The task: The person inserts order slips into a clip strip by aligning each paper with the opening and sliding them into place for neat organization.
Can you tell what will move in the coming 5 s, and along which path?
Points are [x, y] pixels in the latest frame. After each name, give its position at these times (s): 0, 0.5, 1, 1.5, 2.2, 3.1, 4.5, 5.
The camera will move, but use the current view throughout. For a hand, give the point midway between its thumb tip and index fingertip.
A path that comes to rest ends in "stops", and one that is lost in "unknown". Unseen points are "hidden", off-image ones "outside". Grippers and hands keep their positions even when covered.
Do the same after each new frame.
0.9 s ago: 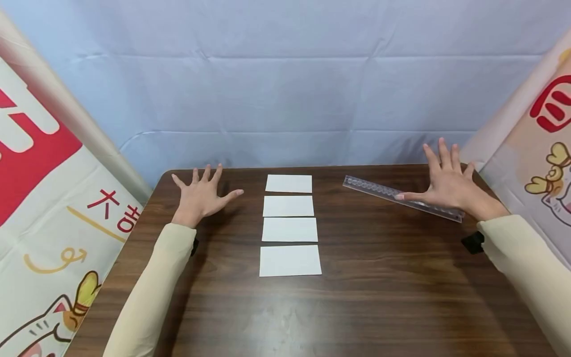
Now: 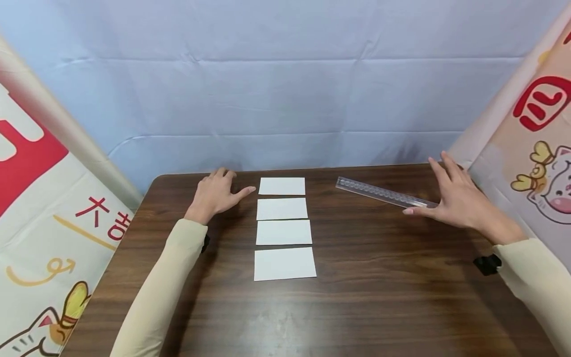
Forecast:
left hand: [250, 182] [259, 176] [269, 172] [275, 172] [287, 180] [301, 182] [302, 184] [297, 180]
right hand: [424, 184] [430, 196] [436, 205] [445, 204] [444, 212] [440, 214] unknown

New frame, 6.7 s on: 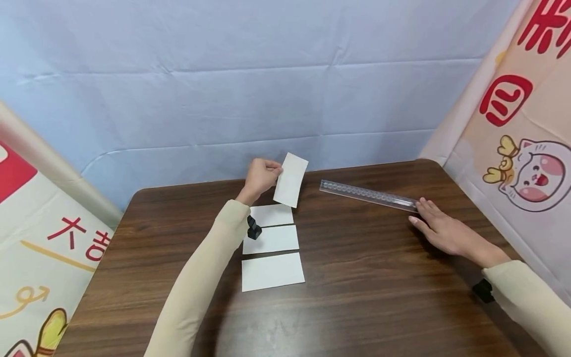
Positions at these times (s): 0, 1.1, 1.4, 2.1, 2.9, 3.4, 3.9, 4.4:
white paper order slip: [290, 180] [302, 196] [303, 199] [305, 201] [307, 200] [312, 199] [318, 200] [322, 201]
left hand: [289, 168] [298, 188] [301, 190] [304, 192] [305, 192] [311, 191] [316, 191] [319, 192]

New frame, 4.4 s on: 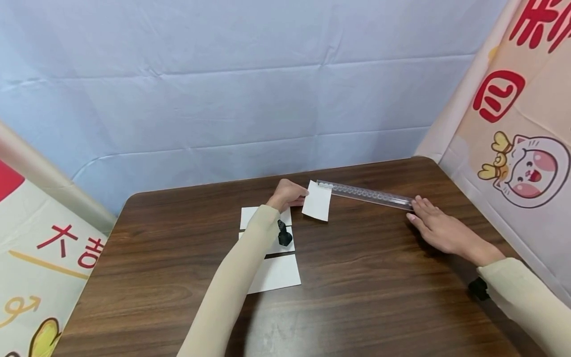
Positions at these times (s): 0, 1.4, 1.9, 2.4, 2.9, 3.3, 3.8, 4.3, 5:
white paper order slip: [318, 201] [332, 205] [341, 206] [347, 207] [350, 207] [358, 210] [368, 211] [383, 215] [392, 217]
left hand: [314, 193] [329, 197] [337, 198] [342, 198] [347, 199] [354, 201] [362, 204] [377, 207] [386, 208]

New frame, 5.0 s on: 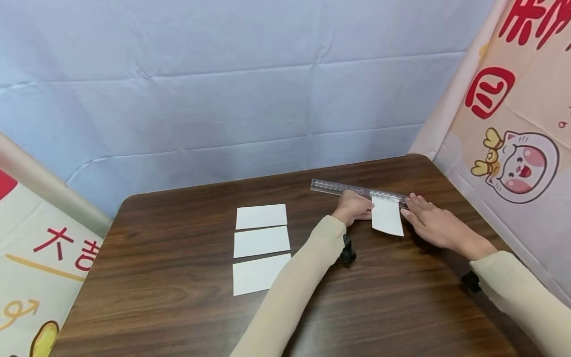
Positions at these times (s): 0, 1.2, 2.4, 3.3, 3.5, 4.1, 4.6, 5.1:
white paper order slip: [386, 214] [400, 217] stops
left hand: [380, 206] [394, 209] [372, 201] [290, 205] [285, 207] [281, 209] [281, 211] unknown

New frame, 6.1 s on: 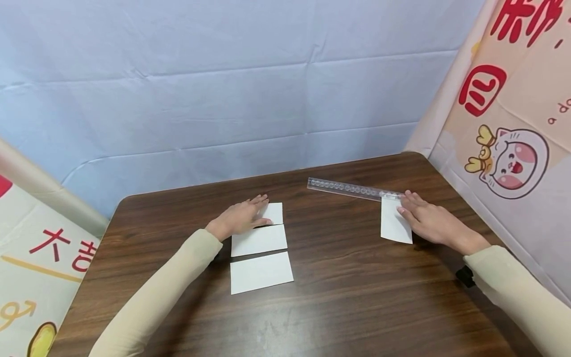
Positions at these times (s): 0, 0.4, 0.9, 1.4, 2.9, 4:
white paper order slip: [269, 213] [264, 214] [256, 214] [256, 208] [279, 195] [290, 197]
left hand: [277, 210] [274, 210] [266, 202] [264, 193] [279, 185] [290, 190]

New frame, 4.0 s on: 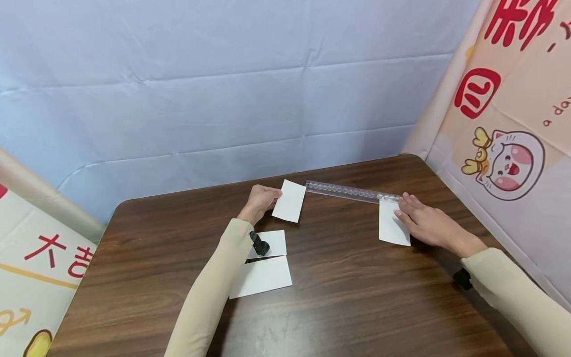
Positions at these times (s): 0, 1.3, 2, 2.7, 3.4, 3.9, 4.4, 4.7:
white paper order slip: [289, 201] [295, 200] [299, 199] [304, 201] [312, 203] [313, 204] [317, 204] [322, 203]
left hand: [289, 193] [294, 192] [297, 191] [303, 192] [311, 194] [312, 194] [316, 196] [318, 196]

